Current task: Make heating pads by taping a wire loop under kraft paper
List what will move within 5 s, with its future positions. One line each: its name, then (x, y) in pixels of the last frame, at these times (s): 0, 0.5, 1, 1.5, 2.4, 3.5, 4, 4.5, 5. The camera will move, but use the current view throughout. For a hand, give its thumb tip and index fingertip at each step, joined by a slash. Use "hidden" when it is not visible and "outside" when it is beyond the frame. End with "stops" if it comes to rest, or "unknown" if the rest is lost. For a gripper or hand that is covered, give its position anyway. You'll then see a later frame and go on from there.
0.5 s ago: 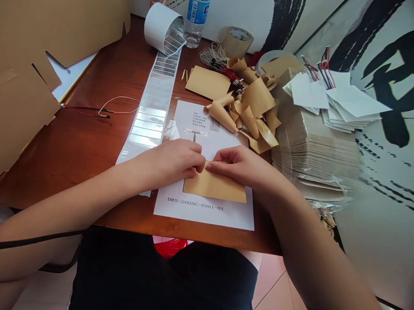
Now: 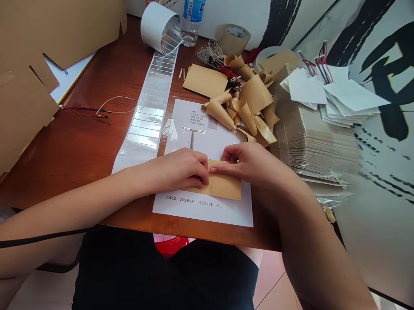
left hand: (201, 183)/(206, 189) (208, 186)/(215, 193) (209, 193)/(215, 193) (211, 193)/(214, 191) (210, 194)/(215, 189) (209, 200)/(217, 184) (209, 200)/(220, 183) (207, 185)/(215, 181) (202, 178)/(213, 180)
right hand: (202, 169)/(228, 169) (220, 173)/(234, 167) (223, 176)/(234, 167) (224, 170)/(231, 166) (224, 163)/(232, 169) (223, 173)/(236, 174) (225, 172)/(238, 173) (223, 172)/(235, 173) (222, 174)/(237, 167)

